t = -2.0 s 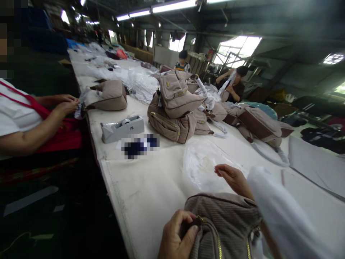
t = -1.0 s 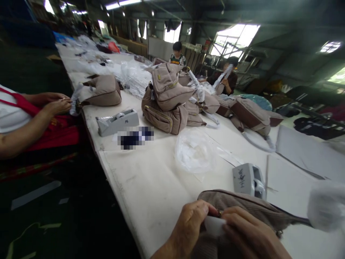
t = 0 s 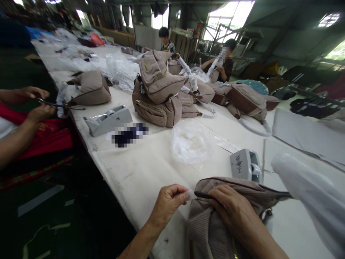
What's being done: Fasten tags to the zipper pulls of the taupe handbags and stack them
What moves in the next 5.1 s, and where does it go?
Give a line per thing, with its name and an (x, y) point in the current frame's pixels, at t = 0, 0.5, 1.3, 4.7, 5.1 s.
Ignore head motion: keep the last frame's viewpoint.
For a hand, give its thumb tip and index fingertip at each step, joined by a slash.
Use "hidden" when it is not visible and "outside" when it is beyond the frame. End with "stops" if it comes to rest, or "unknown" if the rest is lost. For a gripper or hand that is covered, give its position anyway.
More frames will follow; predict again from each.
small white paper tag: (190, 195) (198, 191) (194, 188) hidden hidden
piece of clear tape: hidden hidden hidden (264, 191) (281, 200)
left hand: (190, 194)/(190, 194) (205, 193)/(207, 193) (201, 191)/(201, 194) unknown
right hand: (210, 198)/(205, 201) (212, 195)/(203, 185) (201, 193)/(199, 197) (268, 189)/(268, 193) (289, 200)/(283, 205)

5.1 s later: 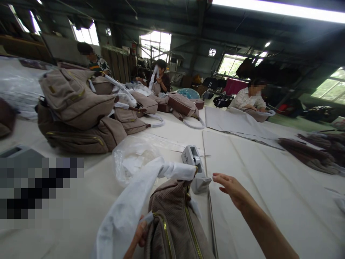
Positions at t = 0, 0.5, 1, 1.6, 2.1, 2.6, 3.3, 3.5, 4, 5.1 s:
taupe handbag with wrapped strap: hidden (179, 226) (169, 224) (176, 221) (174, 224) (179, 222) (179, 220) (176, 221) (178, 219) (173, 219)
small white paper tag: hidden (148, 218) (150, 222) (158, 218) (158, 220) (164, 219) (162, 222) (160, 224) (161, 224) (157, 220)
piece of clear tape: (210, 178) (213, 184) (150, 216) (162, 214) hidden hidden hidden hidden hidden hidden
right hand: (213, 176)/(213, 181) (210, 194)/(212, 199) (144, 223)/(158, 234) (161, 215)/(172, 224) (162, 221)/(169, 230) (170, 216)/(176, 216) (176, 222)/(167, 213) (169, 206)/(162, 201) (159, 208)/(161, 214) (162, 213)/(155, 214)

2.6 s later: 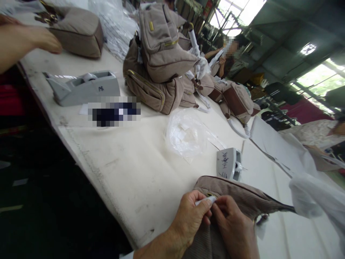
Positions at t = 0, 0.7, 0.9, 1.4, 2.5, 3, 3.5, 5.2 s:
taupe handbag with wrapped strap: (226, 214) (228, 213) (227, 213) (229, 213) (224, 210) (225, 207) (227, 210) (249, 50)
left hand: (214, 198)/(210, 206) (213, 200)/(208, 206) (210, 204)/(209, 208) (207, 204)/(210, 207) (203, 197)/(199, 201) (202, 196)/(199, 201) (201, 197)/(200, 201) (213, 116)/(203, 112)
right hand: (212, 201)/(214, 204) (219, 211)/(209, 197) (223, 196)/(213, 186) (208, 190)/(209, 196) (211, 196)/(204, 192) (208, 192)/(205, 197) (219, 216)/(207, 205) (252, 100)/(248, 99)

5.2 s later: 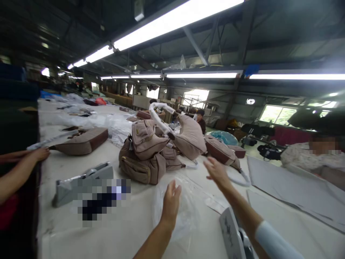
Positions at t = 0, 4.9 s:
taupe handbag with wrapped strap: (189, 137) (187, 152)
left hand: (181, 184)/(177, 180) outside
right hand: (205, 163)/(205, 161) (168, 209)/(167, 205)

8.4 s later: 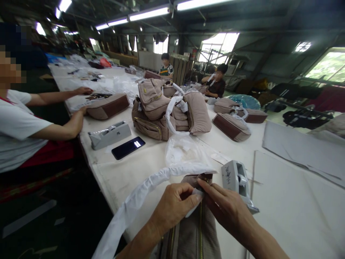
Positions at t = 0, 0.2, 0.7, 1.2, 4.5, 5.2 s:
taupe handbag with wrapped strap: (193, 224) (196, 223) (198, 220) (201, 217) (202, 199) (207, 216)
small white paper tag: (195, 200) (197, 194) (199, 188) (200, 182) (199, 183) (202, 186)
left hand: (199, 196)/(198, 204) (197, 190)/(200, 197) (201, 180)/(205, 182) (204, 182)/(203, 179) (203, 180)/(205, 182) (210, 183)/(207, 186)
right hand: (211, 194)/(199, 180) (213, 188)/(199, 178) (215, 186)/(204, 174) (211, 183)/(207, 177) unknown

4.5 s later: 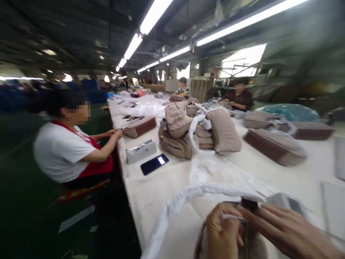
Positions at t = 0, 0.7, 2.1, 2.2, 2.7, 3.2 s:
taupe handbag with wrapped strap: (237, 241) outside outside outside outside outside
small white paper tag: (232, 217) (236, 221) (247, 227) (248, 226) (250, 230) (259, 233)
piece of clear tape: hidden hidden outside outside outside (267, 235)
left hand: (236, 214)/(240, 218) (247, 221)/(243, 224) (251, 229)/(248, 231) (251, 229)/(248, 232) (252, 232)/(251, 241) (262, 237)/(261, 249)

